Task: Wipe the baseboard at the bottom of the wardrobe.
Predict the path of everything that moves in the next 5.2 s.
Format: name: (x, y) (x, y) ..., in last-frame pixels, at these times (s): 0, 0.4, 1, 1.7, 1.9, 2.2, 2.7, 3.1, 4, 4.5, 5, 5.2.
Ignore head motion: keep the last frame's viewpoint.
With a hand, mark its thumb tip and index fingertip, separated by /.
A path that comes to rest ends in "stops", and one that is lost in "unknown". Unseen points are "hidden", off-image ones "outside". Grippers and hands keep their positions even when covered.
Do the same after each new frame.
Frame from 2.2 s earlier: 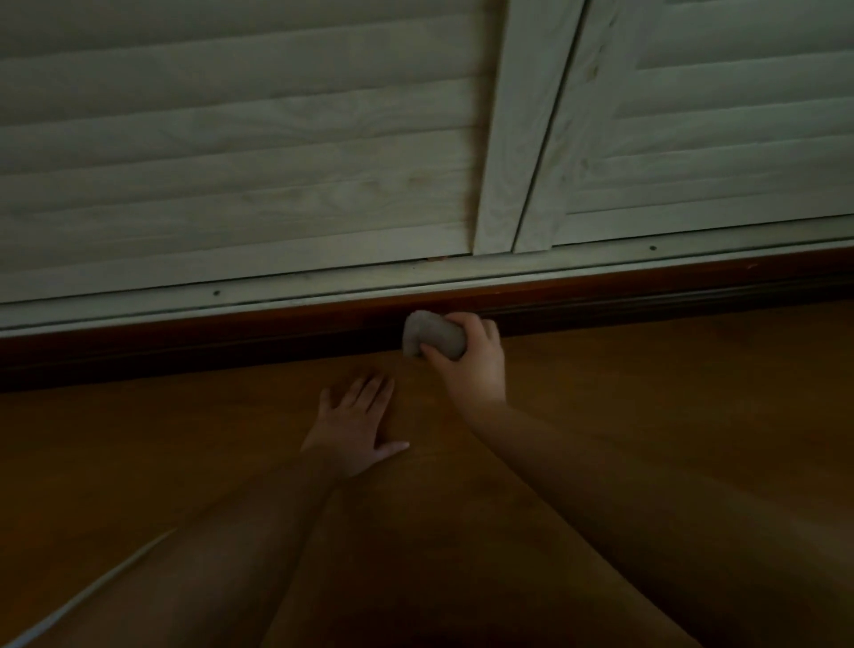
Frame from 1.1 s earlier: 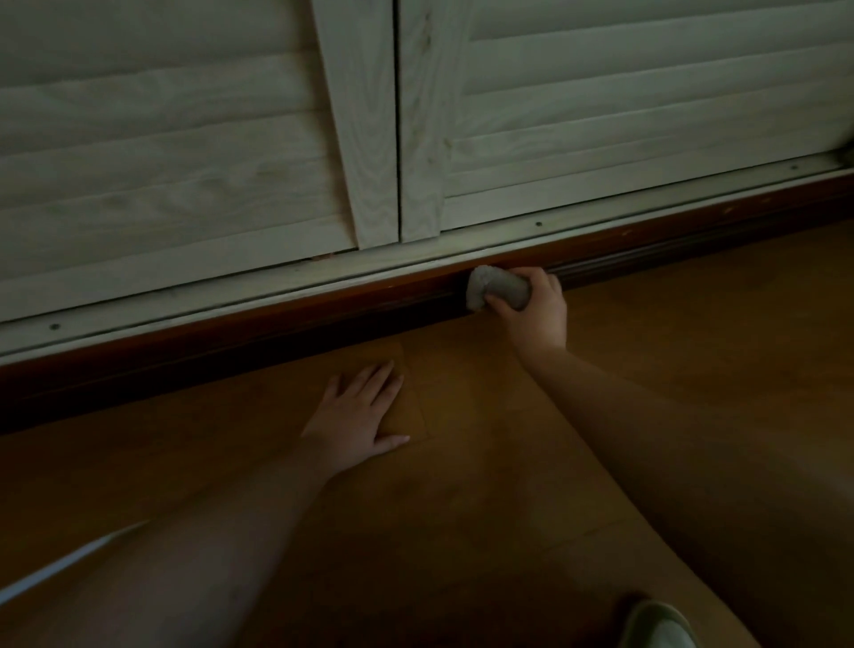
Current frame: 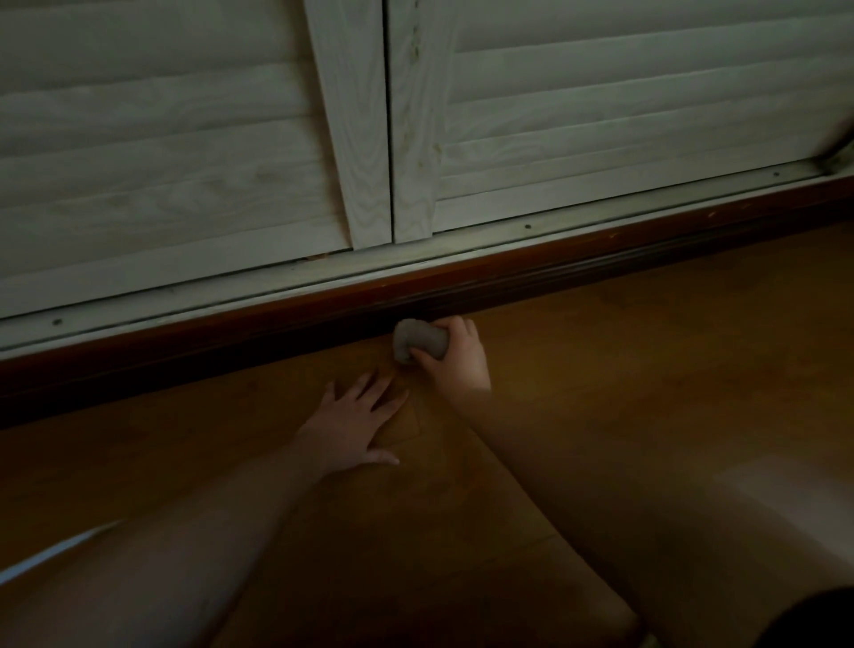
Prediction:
rolled gray cloth: (419, 338) (455, 323) (601, 284) (469, 314) (504, 304) (594, 277) (514, 298) (488, 288) (592, 297) (524, 312) (567, 325) (661, 312)
left hand: (399, 459)/(404, 387) (401, 461)/(407, 386) (399, 460)/(408, 386) (408, 450)/(411, 375) (405, 457)/(418, 371) (405, 455)/(422, 370) (448, 428)/(452, 363) (452, 437)/(461, 368) (450, 423)/(452, 364) (409, 427)/(407, 360) (455, 421)/(439, 336) (495, 423)/(475, 325)
right hand: (415, 350)/(433, 327) (455, 338)/(465, 309) (600, 302)/(619, 279) (468, 328)/(480, 297) (504, 319)/(514, 288) (593, 290)/(612, 269) (511, 311)/(527, 283) (486, 298)/(497, 271) (586, 311)/(609, 292) (517, 324)/(543, 309) (555, 335)/(584, 314) (644, 323)/(677, 297)

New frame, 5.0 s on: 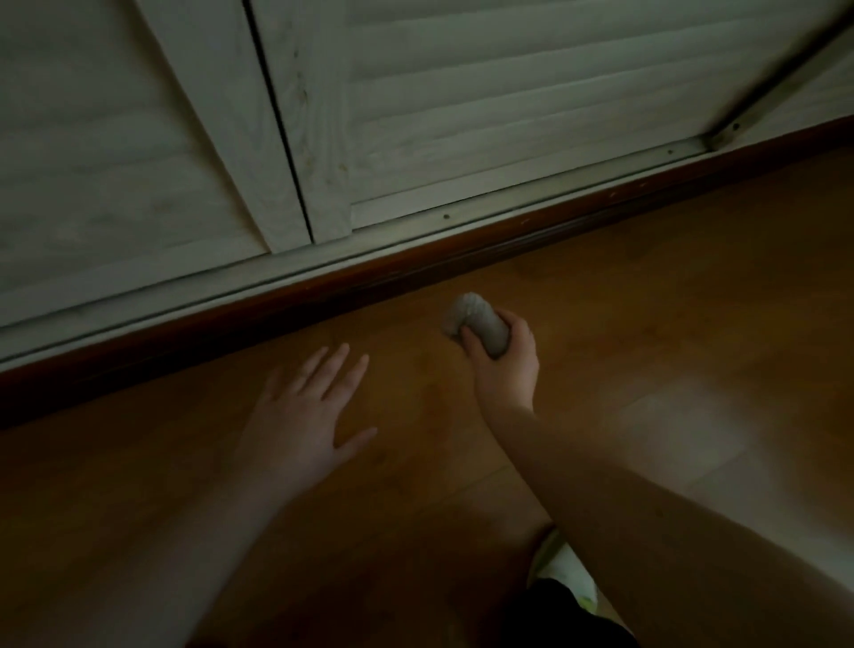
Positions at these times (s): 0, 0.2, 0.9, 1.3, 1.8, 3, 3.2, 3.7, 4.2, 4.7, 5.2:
rolled gray cloth: (478, 321) (545, 323) (797, 266) (737, 222) (720, 210) (613, 263) (570, 267) (526, 262) (611, 233) (572, 257) (529, 256)
left hand: (377, 426)/(361, 347) (402, 444)/(386, 352) (716, 406)/(590, 305) (650, 367)/(522, 271) (667, 346)/(564, 258) (589, 357)/(542, 309) (563, 349)/(520, 303) (539, 352)/(499, 310) (570, 339)/(522, 295) (553, 344)/(516, 299) (531, 369)/(496, 323)
right hand: (467, 332)/(493, 309) (531, 334)/(559, 307) (786, 290)/(808, 235) (729, 242)/(738, 201) (713, 230)/(719, 192) (611, 276)/(616, 249) (569, 279)/(573, 253) (525, 271)/(532, 257) (608, 242)/(618, 227) (573, 266)/(575, 242) (528, 264)/(532, 244)

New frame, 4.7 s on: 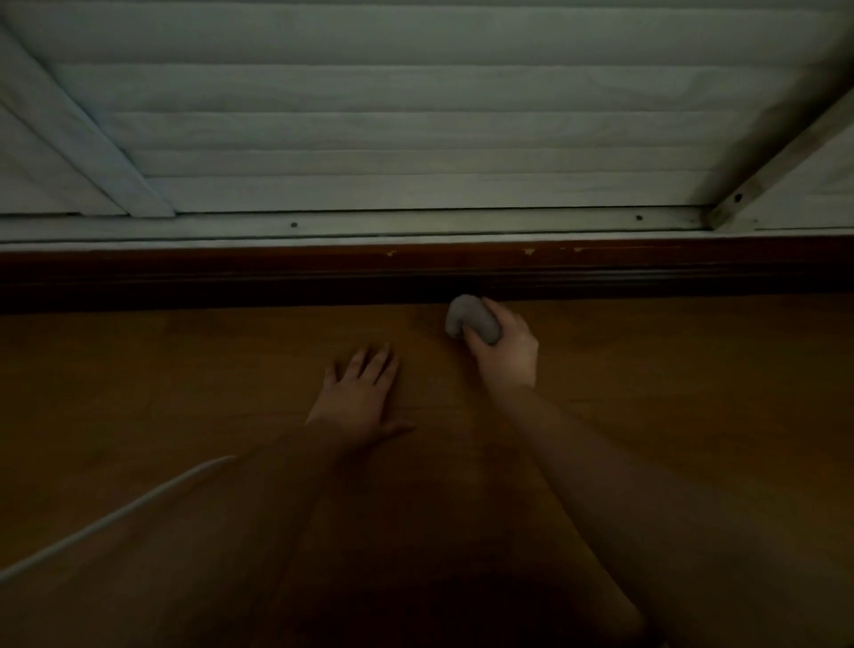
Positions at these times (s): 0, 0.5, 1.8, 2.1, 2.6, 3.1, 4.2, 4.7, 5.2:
rolled gray cloth: (472, 317) (412, 300) (453, 294) (429, 279) (530, 280) (648, 280) (560, 305) (673, 304) (576, 303)
left hand: (415, 419)/(396, 351) (376, 441)/(358, 371) (423, 406)/(414, 342) (409, 411)/(401, 347) (452, 414)/(447, 347) (467, 411)/(465, 345) (476, 416)/(473, 340) (485, 414)/(483, 336) (524, 419)/(525, 352)
right hand: (468, 328)/(485, 301) (404, 309)/(424, 288) (446, 304)/(461, 276) (427, 286)/(441, 264) (525, 289)/(540, 267) (644, 288)/(661, 269) (556, 316)/(570, 295) (664, 316)/(687, 297) (571, 312)/(588, 291)

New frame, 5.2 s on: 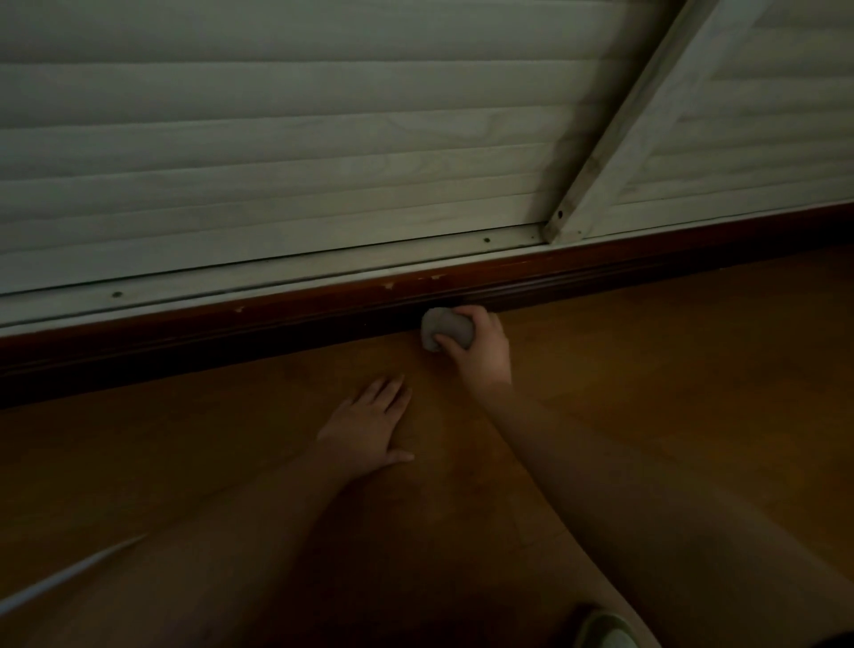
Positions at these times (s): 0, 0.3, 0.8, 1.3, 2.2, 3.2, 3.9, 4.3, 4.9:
rolled gray cloth: (447, 327) (449, 319) (572, 290) (466, 314) (556, 286) (560, 302) (674, 323) (798, 255) outside
left hand: (416, 452)/(410, 382) (414, 454)/(412, 382) (416, 454)/(420, 378) (416, 454)/(419, 378) (414, 452)/(415, 381) (398, 432)/(393, 370) (531, 423)/(493, 322) (731, 367)/(580, 291) (715, 310)/(599, 227)
right hand: (443, 337)/(456, 314) (445, 331)/(457, 307) (565, 302)/(585, 285) (458, 324)/(472, 299) (552, 293)/(563, 274) (553, 317)/(573, 295) (659, 334)/(691, 297) (791, 272)/(806, 228) outside

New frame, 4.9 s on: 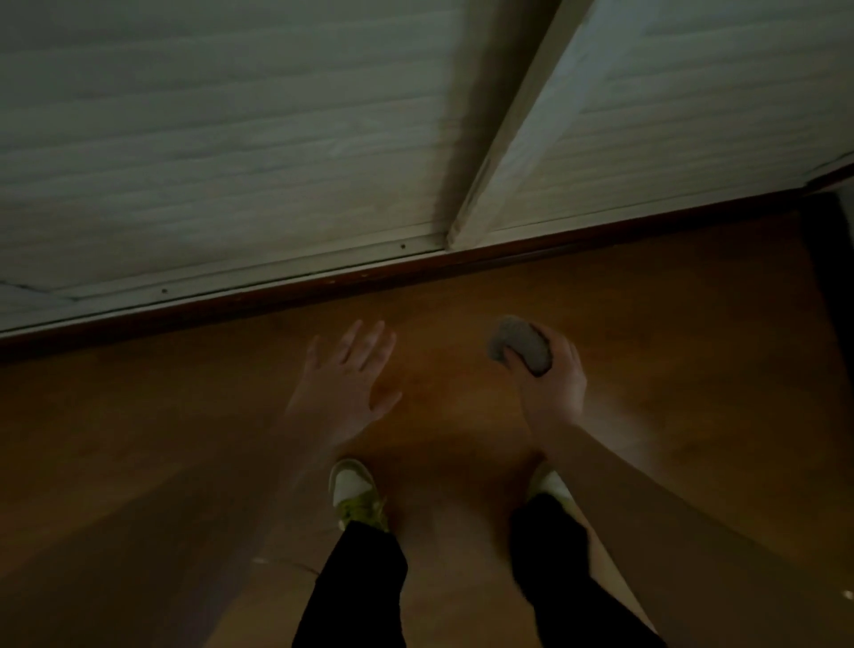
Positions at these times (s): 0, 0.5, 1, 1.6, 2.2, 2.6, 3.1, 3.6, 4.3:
rolled gray cloth: (520, 342) (563, 331) (529, 320) (456, 291) (493, 277) (548, 268) (491, 297) (456, 281) (548, 265)
left hand: (400, 389)/(390, 328) (465, 396)/(434, 352) (471, 381)/(455, 337) (451, 366)/(436, 306) stops
right hand: (506, 350)/(530, 323) (556, 341)/(571, 313) (520, 327)/(534, 306) (452, 298)/(460, 284) (489, 283)/(498, 271) (544, 275)/(557, 264) (489, 304)/(498, 287) (454, 290)/(462, 274) (544, 272)/(554, 257)

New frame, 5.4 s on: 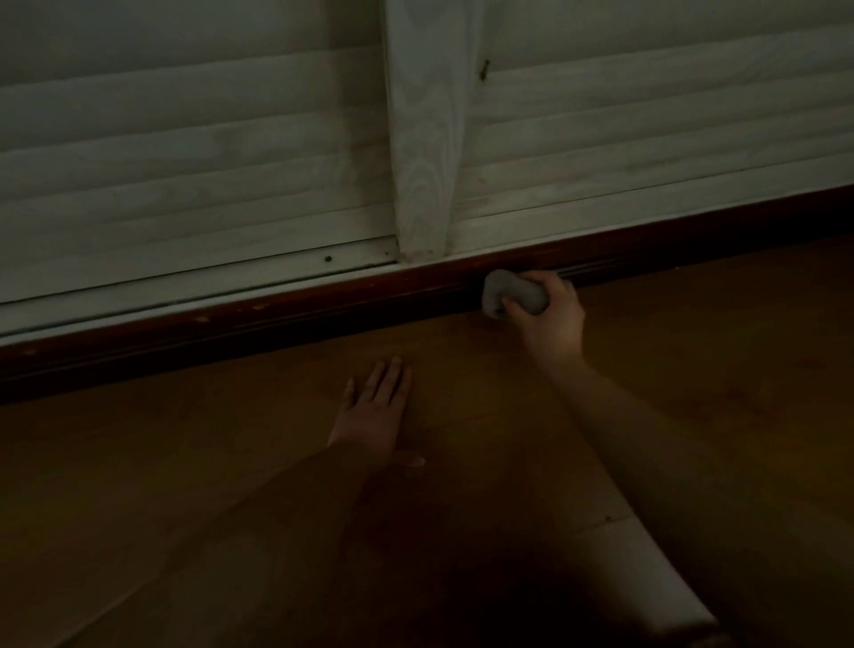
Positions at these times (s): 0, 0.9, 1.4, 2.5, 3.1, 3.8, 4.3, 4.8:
rolled gray cloth: (514, 293) (651, 300) (633, 354) (611, 294) (761, 262) (632, 282) (759, 255) (629, 278)
left hand: (425, 458)/(406, 363) (427, 462)/(444, 360) (533, 431)/(539, 347) (561, 362)/(572, 327) stops
right hand: (508, 305)/(522, 280) (638, 313)/(664, 286) (623, 361)/(647, 340) (600, 300)/(622, 281) (747, 270)/(775, 260) (624, 288)/(645, 269) (748, 259)/(774, 247) (617, 286)/(639, 264)

